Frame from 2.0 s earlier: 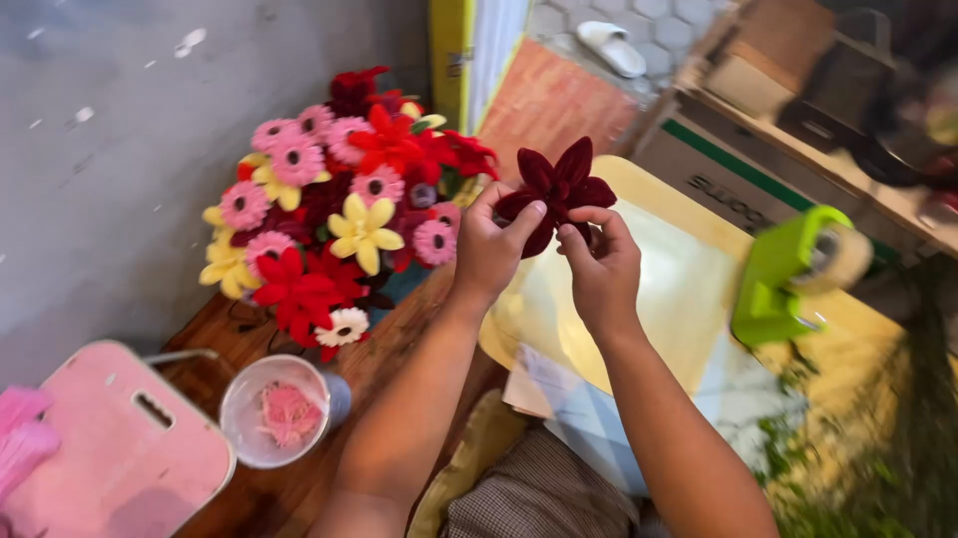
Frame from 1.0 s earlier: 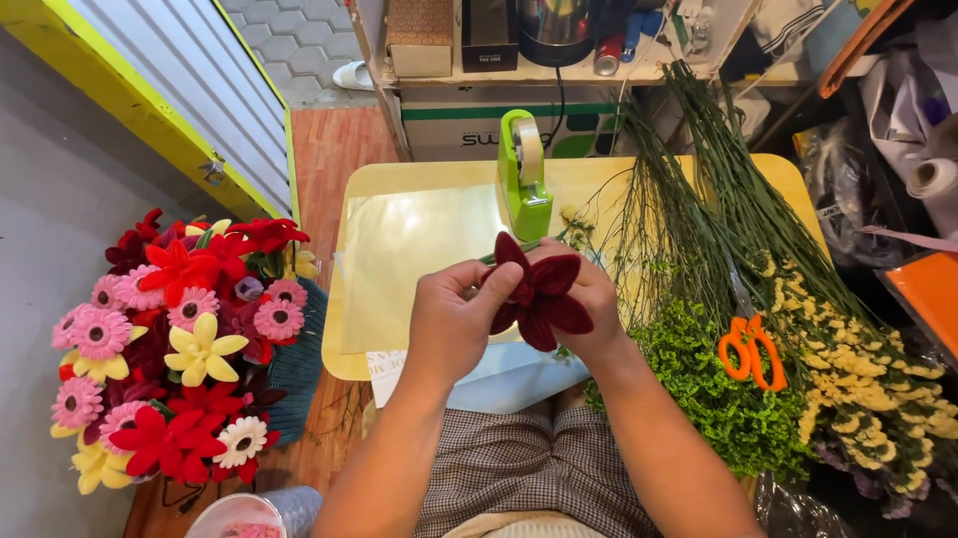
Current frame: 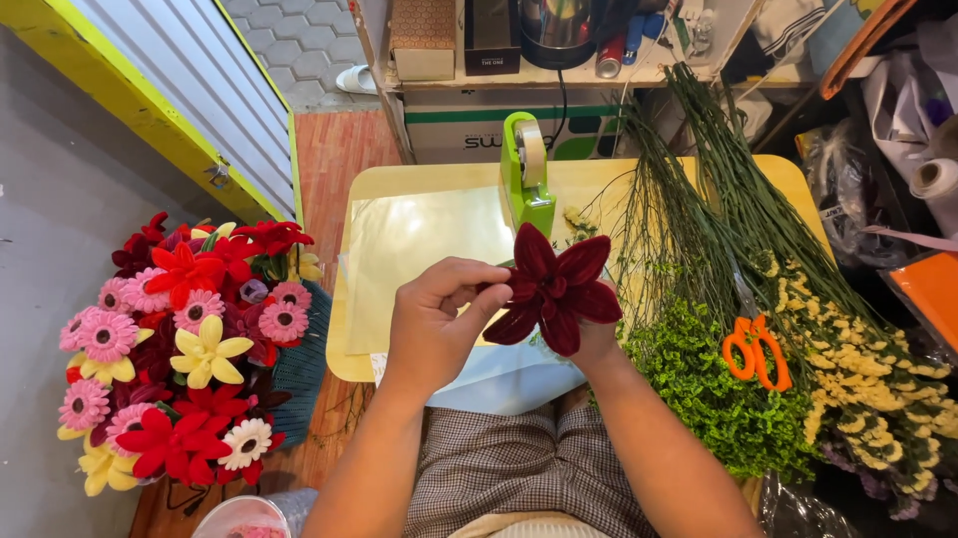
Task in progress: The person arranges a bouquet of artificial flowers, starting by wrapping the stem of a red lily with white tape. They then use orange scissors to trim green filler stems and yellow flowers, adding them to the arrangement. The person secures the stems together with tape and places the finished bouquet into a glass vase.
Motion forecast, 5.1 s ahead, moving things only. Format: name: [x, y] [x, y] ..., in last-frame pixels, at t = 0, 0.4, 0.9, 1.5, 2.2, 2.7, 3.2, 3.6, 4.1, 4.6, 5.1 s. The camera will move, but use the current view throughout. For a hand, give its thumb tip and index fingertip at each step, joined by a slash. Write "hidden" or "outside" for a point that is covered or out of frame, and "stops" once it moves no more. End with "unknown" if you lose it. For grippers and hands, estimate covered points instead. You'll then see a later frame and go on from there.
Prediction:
dark red artificial lily: [552, 288] [555, 287] [549, 287] [547, 286] [530, 311] [508, 317] [544, 279] [513, 265] [499, 260] [580, 259] [554, 254]
gold and white wrapping sheet: [419, 247] [419, 247] [419, 247] [419, 247] [419, 247] [419, 247] [419, 247] [419, 247] [419, 247] [419, 247] [415, 276]
left hand: [504, 290]/[505, 271] [504, 288]/[502, 277] [494, 308]/[500, 294] [503, 331]/[504, 340] [503, 268]/[500, 282] [510, 268]/[506, 248] [448, 301]/[460, 238] [483, 289]/[486, 294] [540, 355]/[514, 288] [451, 337]/[448, 315] [465, 343]/[458, 327]
right hand: [532, 280]/[534, 269] [524, 288]/[528, 279] [519, 291]/[522, 281] [512, 296]/[517, 287] [502, 310]/[509, 301] [500, 327]/[509, 319] [511, 304]/[516, 293] [477, 291]/[482, 284] [509, 307]/[520, 282] [590, 300]/[600, 284] [523, 314]/[532, 253]

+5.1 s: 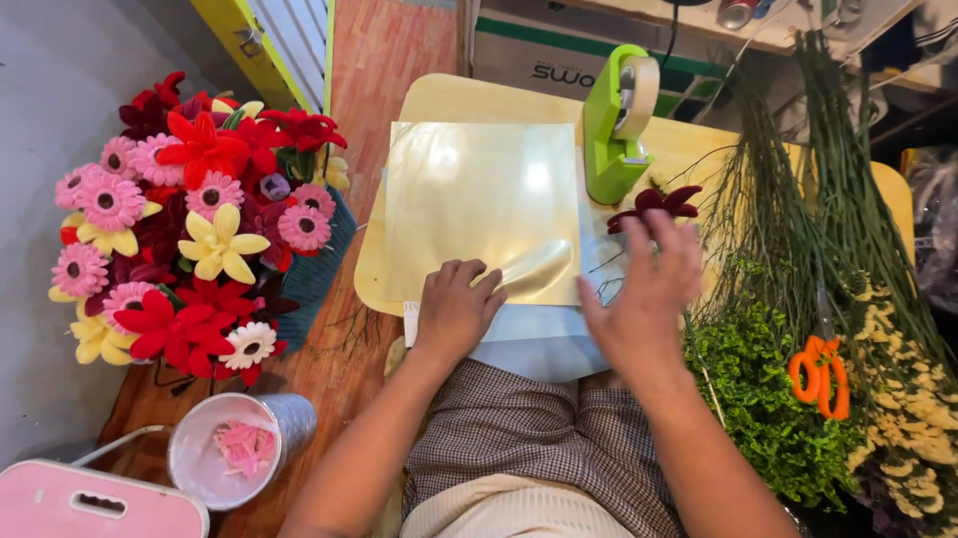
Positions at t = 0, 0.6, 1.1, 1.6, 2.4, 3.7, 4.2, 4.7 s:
gold and white wrapping sheet: [482, 214] [472, 213] [458, 219] [456, 222] [468, 233] [473, 215] stops
left hand: [503, 294]/[498, 276] [499, 296]/[494, 281] [502, 318]/[492, 300] [414, 309]/[430, 283] [441, 280]/[439, 281] [450, 240]/[442, 243] [451, 232]/[442, 236] [452, 238]/[443, 231]
right hand: [588, 282]/[627, 218] [526, 293]/[523, 270] [569, 280]/[535, 250] [534, 296]/[522, 287] [523, 295]/[514, 270] [522, 253]/[521, 242] [531, 248]/[545, 250] [510, 273]/[495, 241]

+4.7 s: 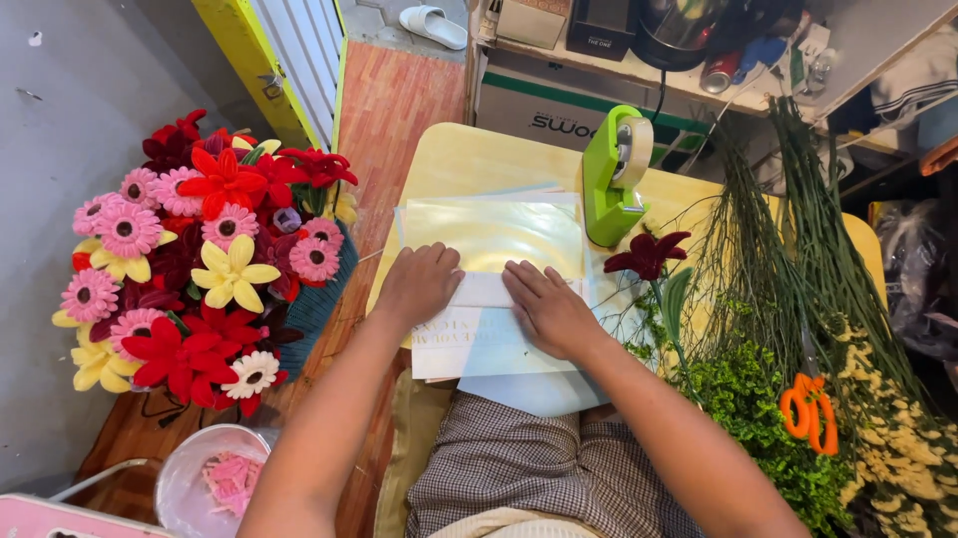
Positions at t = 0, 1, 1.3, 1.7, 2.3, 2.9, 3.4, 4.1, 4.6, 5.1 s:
gold and white wrapping sheet: [491, 251] [494, 243] [492, 251] [491, 251] [490, 249] [501, 255] [500, 257] [516, 260] [640, 350] [754, 360]
left hand: [461, 273]/[451, 266] [462, 269]/[450, 269] [459, 259]/[444, 266] [458, 261]/[443, 259] [459, 252]/[449, 242] [468, 267]/[462, 267] [477, 240]/[470, 237] [482, 244]/[478, 242] [547, 273]/[528, 285] [677, 332]/[652, 330]
right hand: [516, 308]/[502, 277] [528, 273]/[527, 272] [529, 275]/[535, 267] [527, 269]/[534, 257] [519, 271]/[527, 261] [540, 273]/[533, 266] [537, 254]/[537, 251] [499, 256]/[501, 243] [556, 306]/[560, 304] [759, 355]/[763, 355]

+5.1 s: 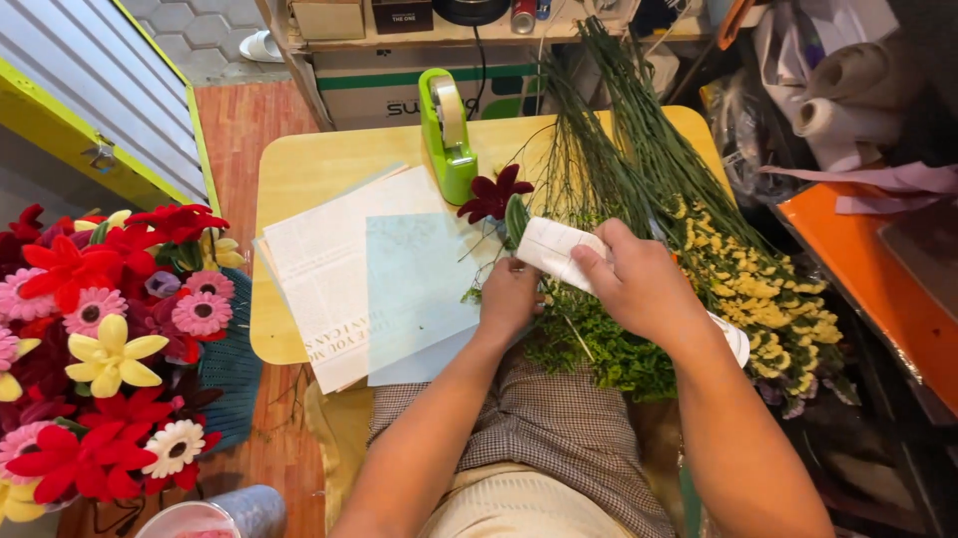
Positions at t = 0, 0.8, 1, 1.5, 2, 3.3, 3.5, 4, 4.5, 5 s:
dark red artificial lily: [498, 206] [542, 112] [526, 118] [565, 143] [525, 131] [567, 170] [560, 152] [532, 196] [529, 182] [503, 158]
gold and white wrapping sheet: [584, 260] [530, 243] [515, 251] [507, 261] [520, 247] [510, 261] [508, 239] [494, 270] [500, 268] [484, 258]
left hand: [542, 260]/[529, 267] [510, 272]/[511, 248] [466, 231]/[495, 243] [478, 232]/[471, 240] [501, 297]/[471, 221] [529, 305]/[523, 287] [525, 296]/[510, 279] [518, 284]/[503, 274] [540, 268]/[512, 278] [508, 276]/[492, 265]
right hand: [581, 254]/[595, 253] [544, 230]/[526, 216] [519, 235]/[509, 227] [501, 238]/[479, 227] [479, 239]/[506, 234] [464, 278]/[490, 252] [463, 254]/[512, 246] [454, 298]/[475, 269] [450, 314]/[480, 279] [446, 298]/[465, 251]

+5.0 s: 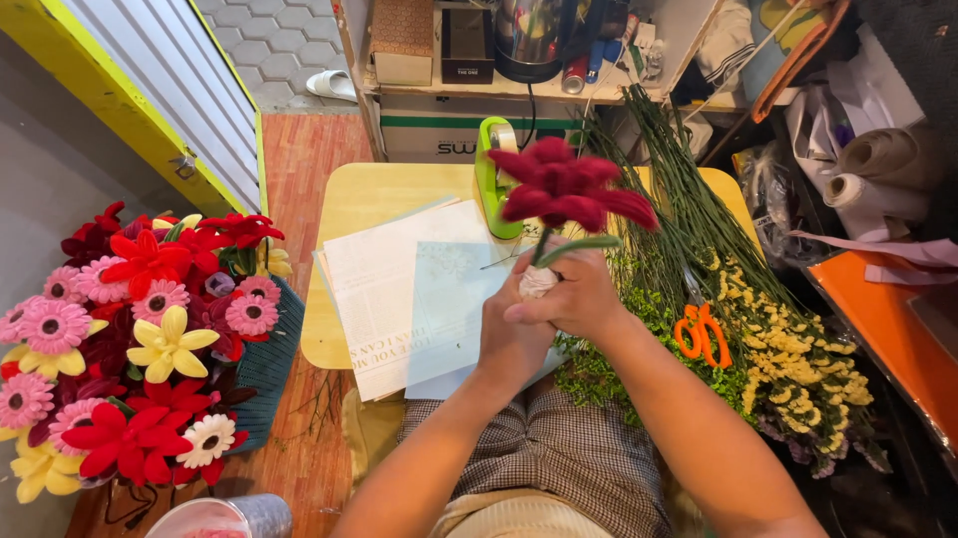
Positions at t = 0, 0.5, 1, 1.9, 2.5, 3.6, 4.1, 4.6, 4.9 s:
dark red artificial lily: [564, 197] [568, 197] [569, 195] [576, 210] [540, 188] [549, 191] [550, 218] [572, 240] [581, 220]
gold and white wrapping sheet: [537, 284] [539, 278] [538, 286] [537, 297] [513, 287] [523, 281] [523, 306] [529, 315] [542, 296]
left hand: [556, 303]/[542, 292] [557, 331]/[533, 292] [557, 329]/[552, 319] [547, 352]/[527, 345] [531, 304]/[513, 309] [545, 341]/[527, 322] [549, 327]/[535, 339] [551, 336]/[539, 326] [566, 355]/[544, 316]
right hand: [501, 316]/[521, 276] [502, 323]/[542, 289] [500, 327]/[536, 299] [511, 343]/[523, 305] [488, 322]/[534, 281] [483, 324]/[521, 298] [490, 348]/[514, 308] [493, 355]/[519, 312] [500, 320]/[543, 302]

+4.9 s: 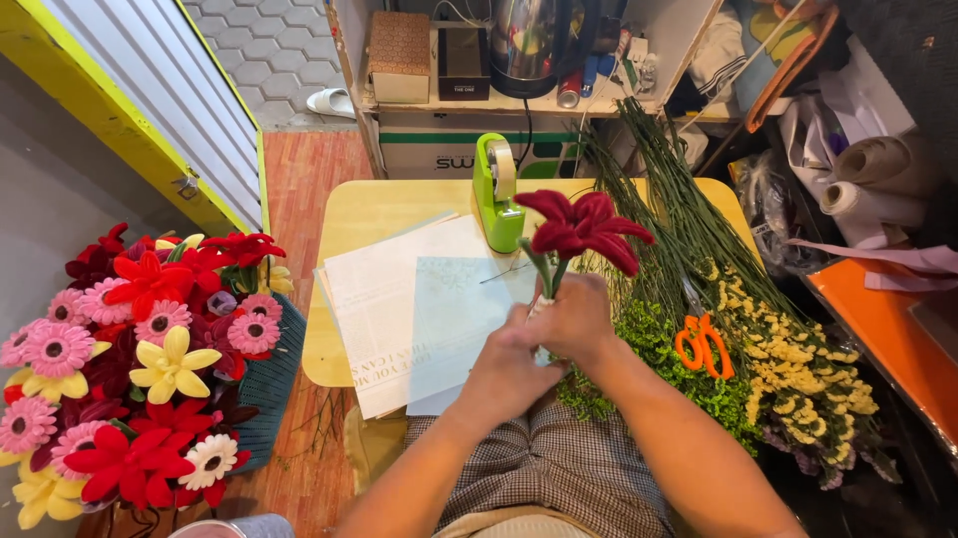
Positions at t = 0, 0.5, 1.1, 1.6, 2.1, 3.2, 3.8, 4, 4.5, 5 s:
dark red artificial lily: [578, 235] [563, 250] [557, 275] [524, 288] [481, 282] [390, 299] [633, 252] [649, 266] [617, 248] [615, 244]
gold and white wrapping sheet: [540, 311] [533, 322] [525, 330] [502, 336] [472, 348] hidden [570, 289] [567, 289] [562, 288] [556, 286]
left hand: [566, 369]/[543, 331] [553, 356]/[535, 360] [561, 349]/[548, 324] [534, 329]/[517, 346] [490, 340]/[473, 369] [410, 327]/[407, 357] [545, 294]/[550, 300] [574, 316]/[569, 324] [550, 309]/[538, 310] [552, 305]/[539, 310]
right hand: [499, 335]/[542, 316] [497, 355]/[511, 300] [513, 346]/[520, 309] [486, 356]/[512, 332] [448, 350]/[449, 333] [488, 399]/[482, 390] [451, 227]/[466, 193] [513, 198]/[526, 202] [551, 285]/[546, 278] [563, 303]/[561, 298]

